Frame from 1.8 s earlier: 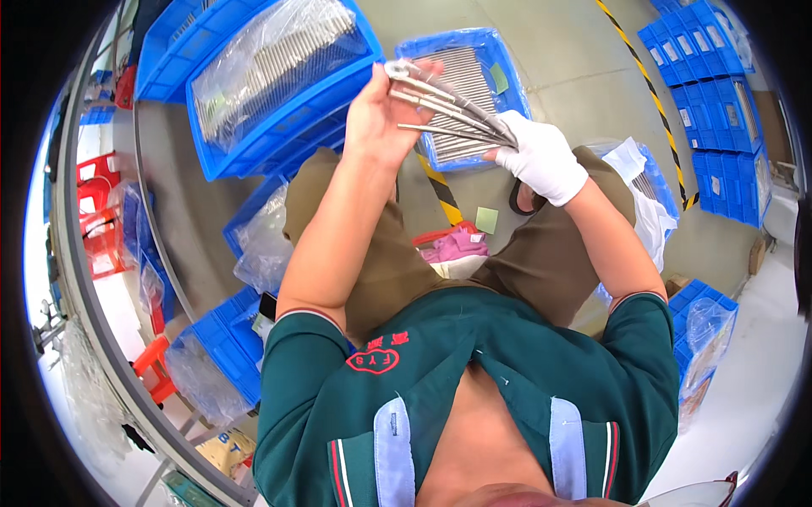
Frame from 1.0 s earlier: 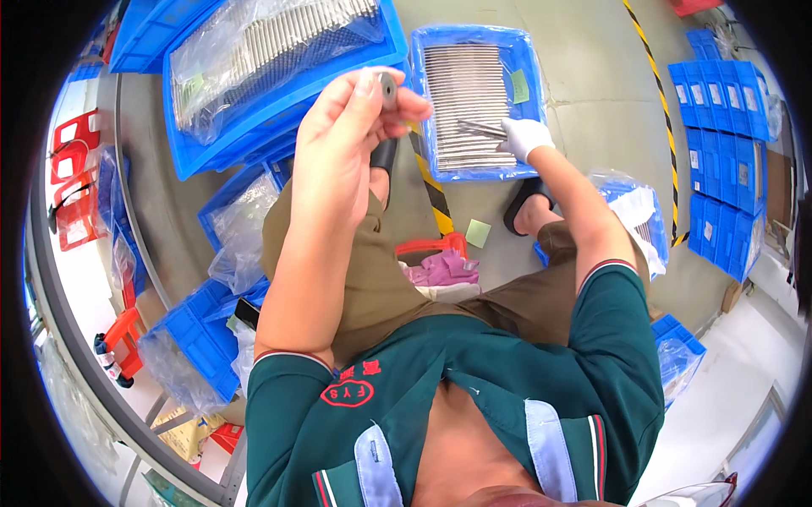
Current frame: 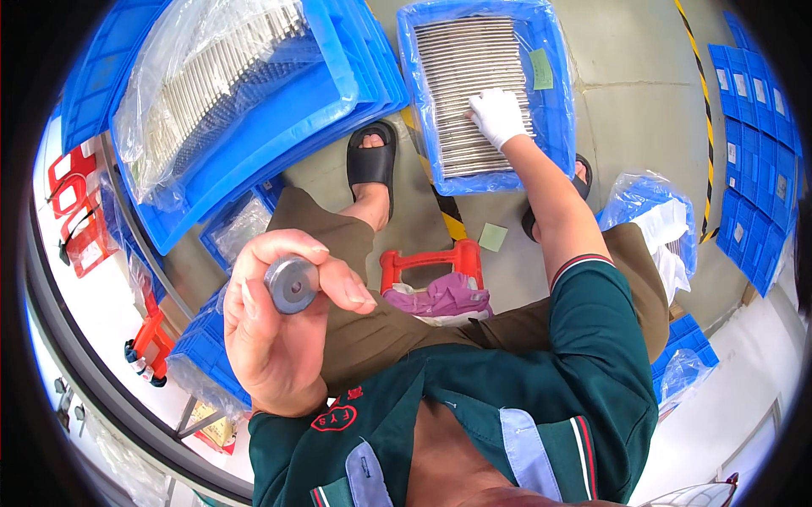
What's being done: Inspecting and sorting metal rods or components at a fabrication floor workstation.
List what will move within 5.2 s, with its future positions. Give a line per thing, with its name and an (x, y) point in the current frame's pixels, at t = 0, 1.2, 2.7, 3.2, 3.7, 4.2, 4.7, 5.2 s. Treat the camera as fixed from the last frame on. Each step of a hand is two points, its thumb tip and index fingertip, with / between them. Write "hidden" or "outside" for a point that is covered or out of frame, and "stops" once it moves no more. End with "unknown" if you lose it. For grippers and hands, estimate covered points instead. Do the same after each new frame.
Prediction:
small metal ring gauge: (292, 284) (313, 305) (438, 155) (425, 132) (430, 124) (467, 134) (439, 136) (443, 143)
white cover sheet: (665, 243) (665, 243) (641, 281) (647, 296) (658, 315) stops
left hand: (231, 276)/(312, 246) (252, 301)/(331, 267) (431, 135)/(449, 142) (419, 109)/(431, 125) (431, 101)/(444, 117) (445, 112)/(453, 127) (434, 114)/(446, 128) (443, 124)/(452, 135)
right hand: (469, 114)/(477, 108) (467, 142)/(467, 142) (600, 283)/(602, 278) (592, 242)/(593, 241) (607, 243)/(601, 234) (599, 227)/(596, 227) (610, 232)/(606, 228) (633, 242)/(627, 243)

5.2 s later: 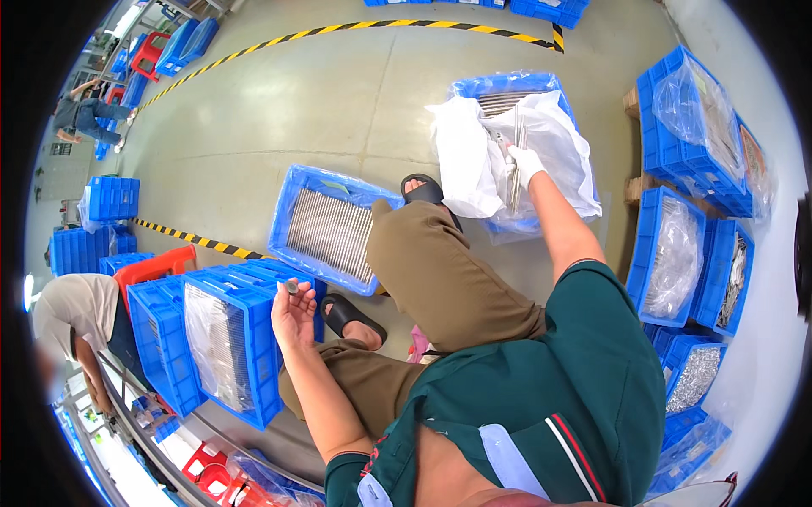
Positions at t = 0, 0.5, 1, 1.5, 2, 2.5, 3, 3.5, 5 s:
small metal ring gauge: (291, 286) (293, 273) (293, 259) (259, 287) (264, 316) (262, 337) (236, 374) (262, 332) hidden
bunch of steel rods: (515, 165) (517, 127) (280, 223) (239, 269) (270, 271) (293, 291) (305, 300) (312, 332) (274, 231)
left hand: (277, 283)/(293, 280) (276, 277)/(294, 267) (277, 266)/(292, 252) (249, 296)/(257, 280) (254, 314)/(253, 305) (248, 330)/(265, 324) (222, 361)/(231, 359) (255, 328)/(268, 323) (285, 301)/(284, 295)
right hand: (506, 145)/(507, 151) (509, 96)/(511, 106) (255, 185)/(261, 198) (258, 290)/(270, 289) (286, 275)/(299, 273) (309, 290)/(328, 289) (330, 290)/(351, 292) (328, 329)/(356, 337) (295, 268)/(300, 271)

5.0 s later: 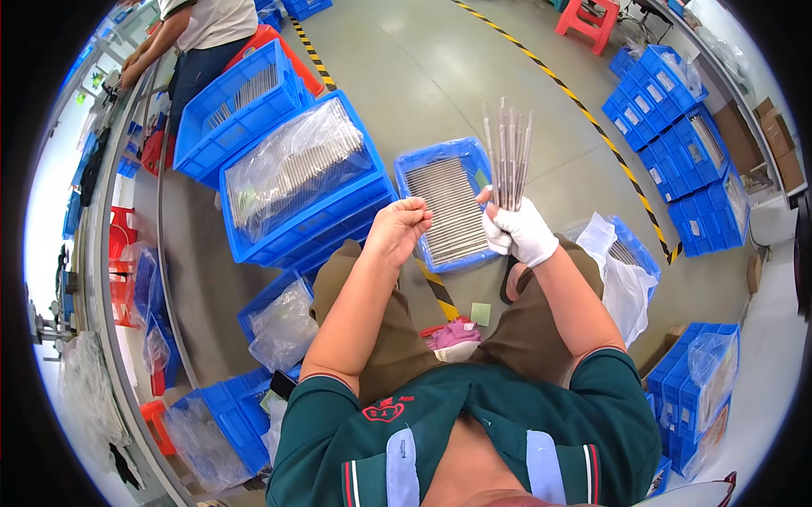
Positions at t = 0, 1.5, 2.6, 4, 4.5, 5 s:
small metal ring gauge: hidden (396, 201) (394, 211) (398, 218) (399, 205) (399, 210)
bunch of steel rods: (509, 167) (450, 219) (453, 210) (447, 232) (441, 237) (443, 242)
left hand: (420, 205)/(423, 201) (395, 194)/(403, 188) (395, 204)/(401, 204) (394, 210)/(396, 206) (397, 203)/(403, 204) (399, 210)/(402, 206)
right hand: (489, 200)/(483, 205) (470, 242)/(477, 248) (476, 233)/(482, 235) (469, 249)/(477, 254) (466, 258)/(477, 262) (468, 260)/(477, 263)

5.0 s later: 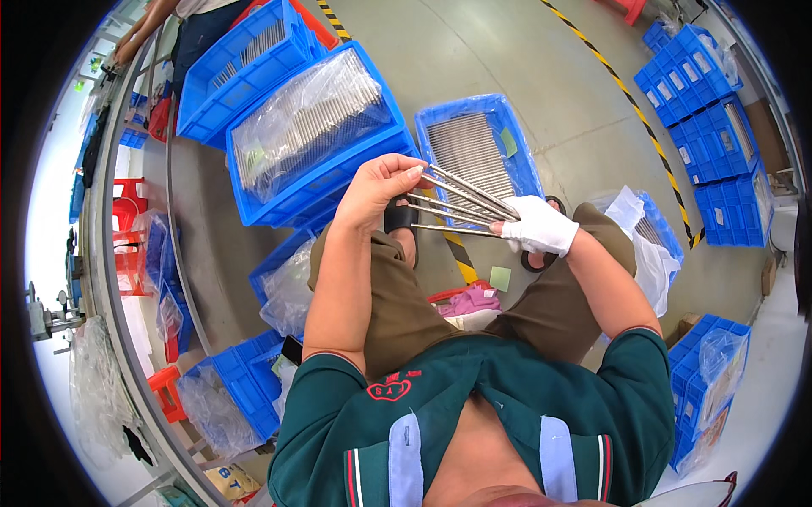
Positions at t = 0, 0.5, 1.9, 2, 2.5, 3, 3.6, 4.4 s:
small metal ring gauge: (420, 170) (425, 176) (440, 190) (422, 182) (437, 190) (396, 161) (397, 173) (397, 174)
bunch of steel rods: (467, 205) (467, 204) (467, 212) (465, 212) (465, 224) (510, 144) (491, 177) (478, 171)
left hand: (420, 171)/(424, 165) (428, 173)/(432, 169) (439, 188)/(442, 182) (425, 179)/(429, 174) (440, 189)/(446, 179) (395, 151)/(404, 148) (395, 170)/(404, 163) (395, 170)/(402, 175)
right hand: (493, 227)/(502, 230) (492, 225)/(501, 230) (493, 218)/(499, 232) (493, 220)/(501, 233) (490, 227)/(502, 238) (525, 175)/(534, 167) (505, 181)/(508, 178) (476, 181)/(472, 170)

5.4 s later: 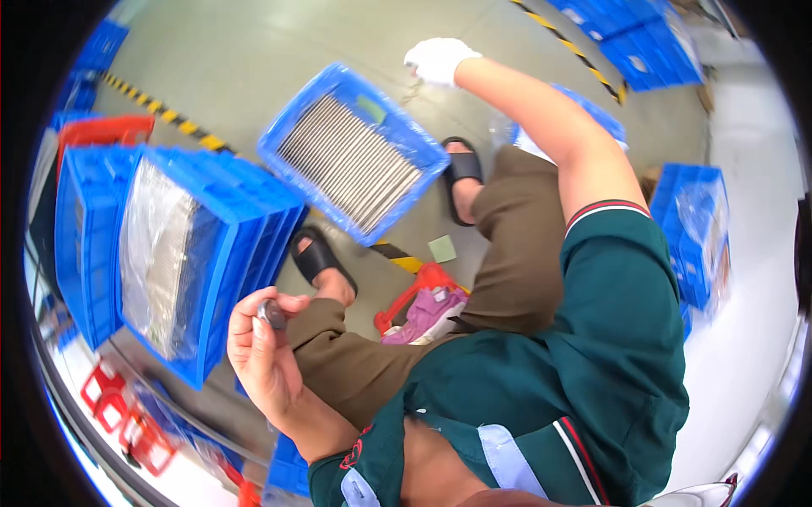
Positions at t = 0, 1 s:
small metal ring gauge: (272, 316) (311, 210)
left hand: (260, 322)/(269, 288) (296, 204)/(308, 206)
right hand: (422, 74)/(419, 68) (522, 165)/(518, 162)

